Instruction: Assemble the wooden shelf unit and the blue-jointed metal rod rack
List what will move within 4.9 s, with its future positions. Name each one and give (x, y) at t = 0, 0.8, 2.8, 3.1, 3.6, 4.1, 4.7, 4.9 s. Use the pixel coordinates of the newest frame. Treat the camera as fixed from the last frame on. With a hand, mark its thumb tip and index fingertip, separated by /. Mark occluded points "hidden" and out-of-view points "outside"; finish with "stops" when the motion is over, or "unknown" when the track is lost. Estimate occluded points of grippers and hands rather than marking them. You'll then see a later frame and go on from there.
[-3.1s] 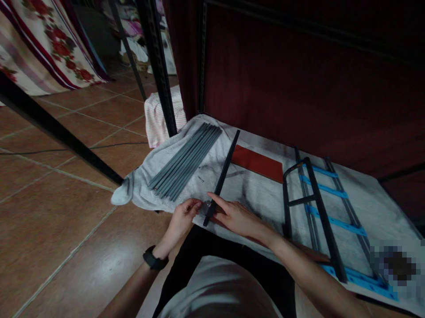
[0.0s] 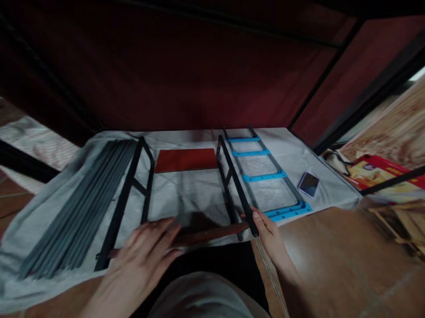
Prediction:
red-brown wooden shelf board: (186, 239) (188, 242) (173, 242) (173, 242) (180, 240) (181, 240) (179, 242) (178, 242)
small metal hex key: hidden hidden (229, 243) (252, 248) (259, 219) hidden hidden hidden
right hand: (255, 214)/(248, 208) (251, 215)/(245, 214) (250, 244)/(240, 236) (263, 248)/(258, 248) (265, 217)/(260, 219) (261, 216)/(254, 219) (259, 217)/(255, 211) (257, 217)/(253, 211)

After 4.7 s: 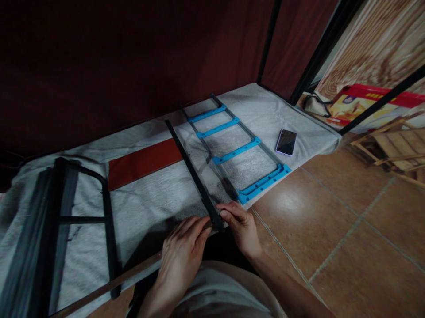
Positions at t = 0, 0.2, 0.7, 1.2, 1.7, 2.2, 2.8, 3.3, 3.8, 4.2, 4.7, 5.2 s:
red-brown wooden shelf board: (143, 269) (143, 268) (140, 269) (136, 270) stops
left hand: (206, 228)/(211, 221) (206, 227)/(211, 222) (204, 227)/(207, 211) (206, 229)/(214, 207) stops
right hand: (221, 213)/(216, 208) (220, 215)/(214, 210) (226, 217)/(218, 212) (224, 212)/(222, 219) (221, 214)/(224, 223) (222, 214)/(224, 223) (221, 218)/(220, 219) (220, 217)/(223, 225) (220, 218)/(221, 224) (220, 218)/(221, 224) (220, 217)/(220, 223) (222, 218)/(218, 218)

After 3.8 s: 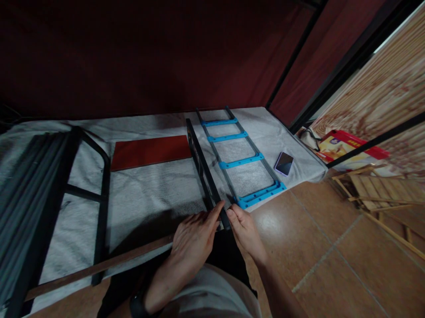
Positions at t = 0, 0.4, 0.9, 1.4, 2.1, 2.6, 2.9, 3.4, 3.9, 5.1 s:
left hand: (215, 223)/(223, 204) (214, 223)/(223, 204) (215, 223)/(223, 204) (215, 223)/(223, 204) (212, 224)/(226, 206) (213, 223)/(223, 206) (213, 222)/(222, 205) (210, 227)/(215, 206) (196, 228)/(195, 224) (185, 226)/(183, 220)
right hand: (229, 214)/(227, 221) (229, 215)/(226, 221) (228, 214)/(226, 220) (229, 216)/(225, 215) (229, 217)/(224, 215) (227, 214)/(223, 218) (228, 217)/(222, 217) (231, 214)/(225, 213) (226, 225)/(217, 220) (218, 218)/(217, 223)

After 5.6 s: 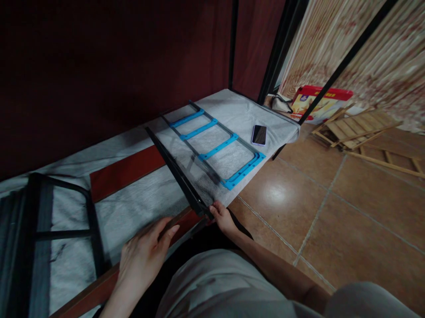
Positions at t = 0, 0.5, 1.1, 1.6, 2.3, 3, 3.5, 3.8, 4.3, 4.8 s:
red-brown wooden shelf board: (121, 269) (119, 273) (115, 278) (112, 280) (114, 280) stops

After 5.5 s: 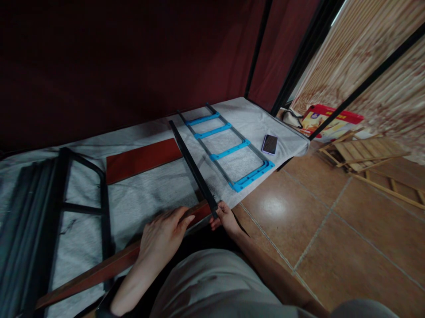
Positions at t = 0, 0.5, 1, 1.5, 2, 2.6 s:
red-brown wooden shelf board: (133, 254) (133, 253) (138, 249) (140, 247) stops
left hand: (188, 216)/(188, 214) (189, 215)/(188, 212) (194, 212)/(193, 211) (196, 212)/(195, 212) stops
right hand: (215, 205)/(217, 210) (214, 204)/(217, 209) (216, 204)/(216, 207) (226, 197)/(221, 196) (221, 195)/(219, 199) (219, 191)/(225, 202)

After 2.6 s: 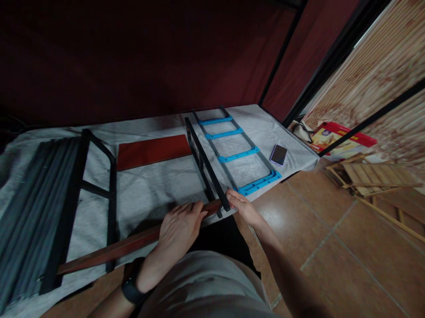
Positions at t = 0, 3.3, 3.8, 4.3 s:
black metal side frame: (94, 190) (111, 196) (101, 199) (86, 203)
left hand: (203, 212)/(201, 213) (115, 180)/(115, 177) unknown

